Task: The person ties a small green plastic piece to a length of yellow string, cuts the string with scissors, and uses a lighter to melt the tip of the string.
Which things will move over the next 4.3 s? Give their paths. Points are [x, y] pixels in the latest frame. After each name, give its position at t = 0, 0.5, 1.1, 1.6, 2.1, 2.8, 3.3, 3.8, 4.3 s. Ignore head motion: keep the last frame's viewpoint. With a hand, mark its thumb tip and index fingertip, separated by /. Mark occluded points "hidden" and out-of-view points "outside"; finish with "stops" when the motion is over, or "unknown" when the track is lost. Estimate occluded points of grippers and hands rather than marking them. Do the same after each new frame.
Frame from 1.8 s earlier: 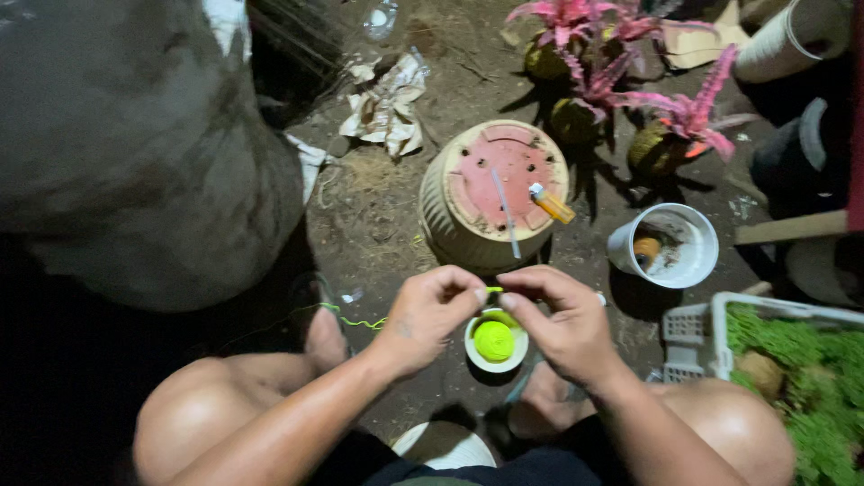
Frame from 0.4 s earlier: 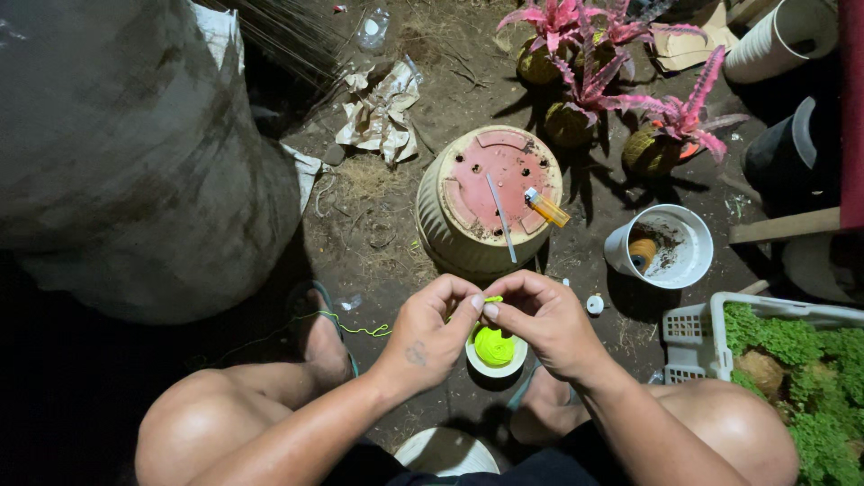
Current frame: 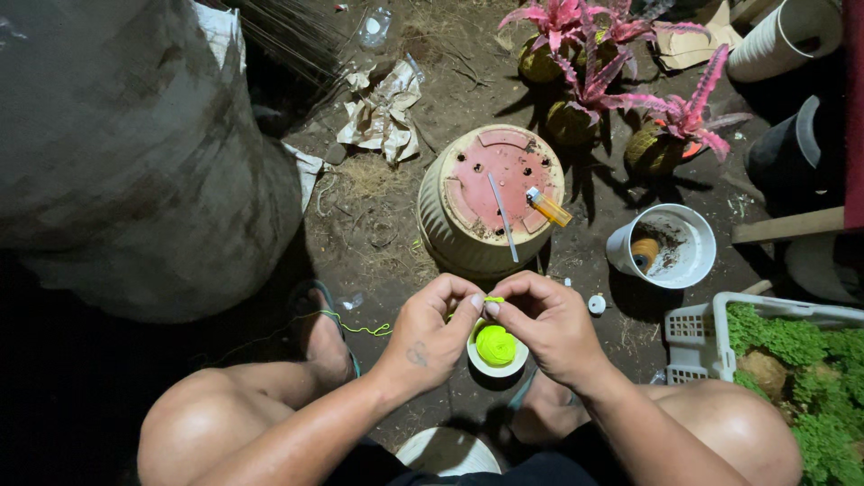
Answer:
neon yellow-green string: [493, 300] [489, 302] [489, 306] [487, 307] [493, 320] [494, 321] [493, 301] stops
left hand: [479, 298]/[482, 300] [481, 303]/[485, 307] [483, 309]/[486, 308] [480, 310]/[483, 310] [479, 322]/[479, 327] [484, 318]/[488, 327] [471, 300]/[474, 315] [483, 307]/[481, 317] [484, 298]/[481, 272]
right hand: [494, 308]/[493, 300] [497, 309]/[495, 300] [498, 310]/[495, 302] [497, 314]/[495, 305] [512, 321]/[495, 300] [505, 326]/[505, 318] [514, 296]/[517, 292] [525, 295]/[523, 297] [510, 305]/[507, 303]

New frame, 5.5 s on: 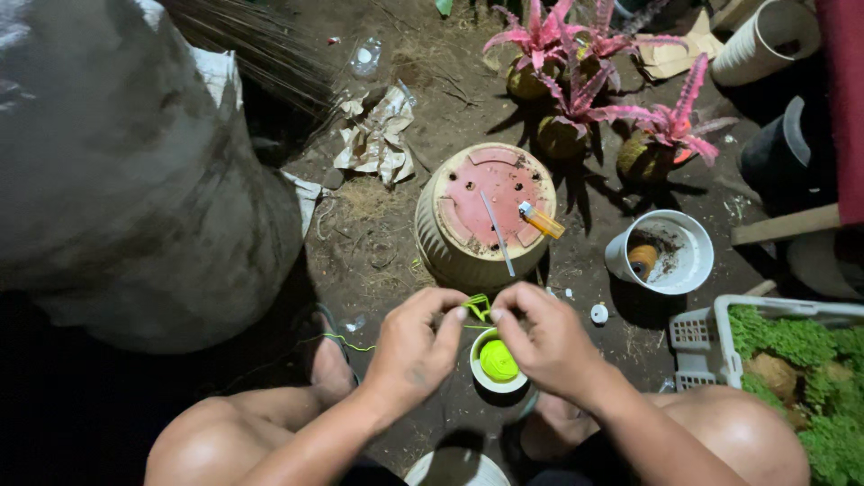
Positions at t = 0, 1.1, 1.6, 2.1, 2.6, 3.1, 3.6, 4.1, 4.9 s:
neon yellow-green string: [477, 308] [477, 300] [483, 326] [477, 312] [475, 314] [470, 312] [472, 318] [476, 328] [471, 303]
left hand: [460, 312]/[461, 299] [450, 290]/[469, 291] [485, 332]/[477, 321] [471, 319]/[475, 323] [471, 322]/[471, 326] [468, 321]/[463, 326] [463, 321]/[460, 312] [468, 326]/[465, 331] [461, 304]/[463, 315]
right hand: [498, 314]/[500, 310] [489, 315]/[494, 309] [490, 318]/[489, 326] [499, 319]/[486, 305] [481, 332]/[486, 323] [480, 332]/[484, 318] [482, 330]/[480, 322] [484, 327]/[482, 322] [475, 318]/[476, 310]

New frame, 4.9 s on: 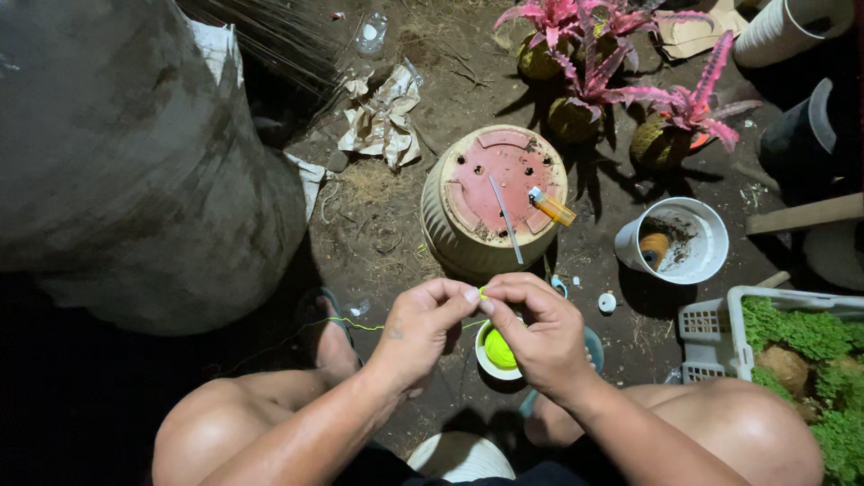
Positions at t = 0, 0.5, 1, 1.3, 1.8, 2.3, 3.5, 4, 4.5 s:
left hand: [471, 292]/[474, 303] [476, 303]/[477, 299] [477, 303]/[481, 301] [474, 300]/[476, 292] [483, 316]/[469, 285] [484, 311]/[482, 306] [482, 310]/[482, 307] [477, 306]/[476, 297] [477, 306]/[478, 292]
right hand: [486, 307]/[487, 299] [507, 289]/[501, 287] [502, 292]/[497, 290] [507, 287]/[502, 285] [502, 291]/[497, 289] [504, 295]/[497, 293] [499, 300]/[496, 299] stops

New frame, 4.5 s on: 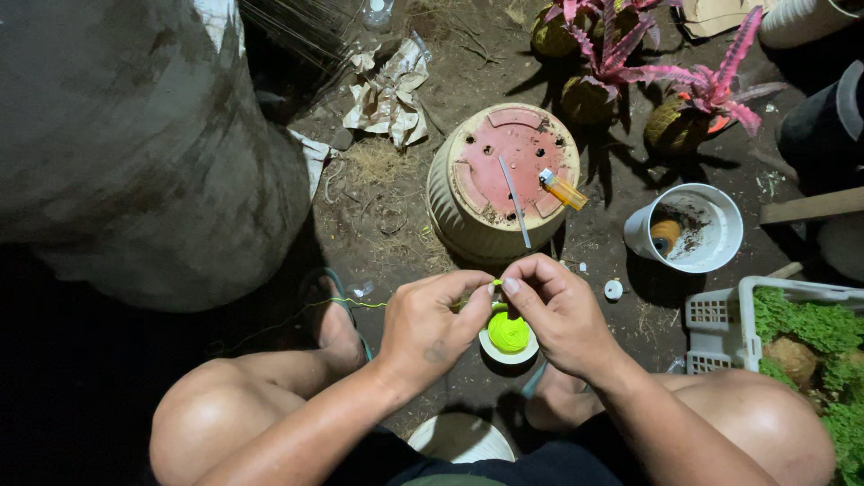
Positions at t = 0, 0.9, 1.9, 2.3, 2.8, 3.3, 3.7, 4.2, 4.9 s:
neon yellow-green string: [497, 283] [494, 288] [495, 289] [495, 292] [494, 293] [493, 283] [495, 289] [494, 282] [486, 263]
left hand: [486, 290]/[487, 276] [485, 297]/[487, 296] [487, 297]/[487, 289] [485, 297]/[484, 290] [481, 298]/[479, 299] [482, 293]/[483, 300] [487, 294]/[487, 302] [480, 288]/[481, 296] [474, 267]/[475, 273]
right hand: [508, 285]/[504, 285] [505, 290]/[502, 288] [507, 290]/[506, 289] [507, 291]/[505, 292] [509, 292]/[510, 293] [510, 291]/[502, 276] [503, 286]/[501, 292] [517, 276]/[510, 280] [580, 263]/[589, 266]

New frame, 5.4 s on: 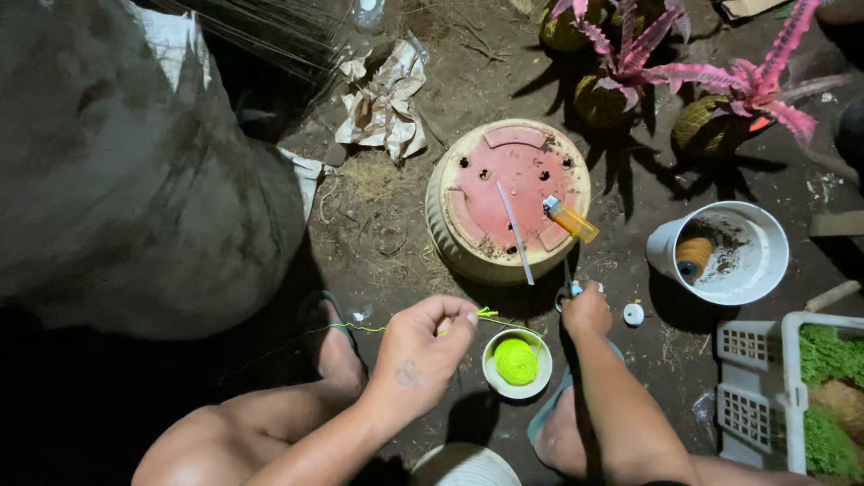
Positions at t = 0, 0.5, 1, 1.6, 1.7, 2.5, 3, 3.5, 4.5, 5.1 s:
neon yellow-green string: [483, 313] [475, 316] [468, 323] [471, 337] [478, 337] [471, 328] [466, 331] [462, 324] [457, 336] [448, 332]
blue-handled scissors: [570, 286] [561, 315] outside hidden hidden outside outside outside outside outside
left hand: [469, 318]/[473, 321] [461, 327]/[465, 330] [448, 335]/[450, 325] [454, 346]/[464, 344] [464, 344]/[472, 343] [464, 335]/[466, 341] [453, 339]/[457, 343] [449, 330]/[452, 335] [448, 344]/[448, 349] [437, 341]/[438, 346]
right hand: [565, 300]/[587, 289] [561, 320]/[576, 317] [652, 285]/[636, 254] [493, 424]/[480, 324] [494, 425]/[478, 328] [486, 421]/[471, 335] [477, 410]/[467, 334] [471, 394]/[469, 329] [474, 415]/[464, 343] [469, 411]/[463, 340]

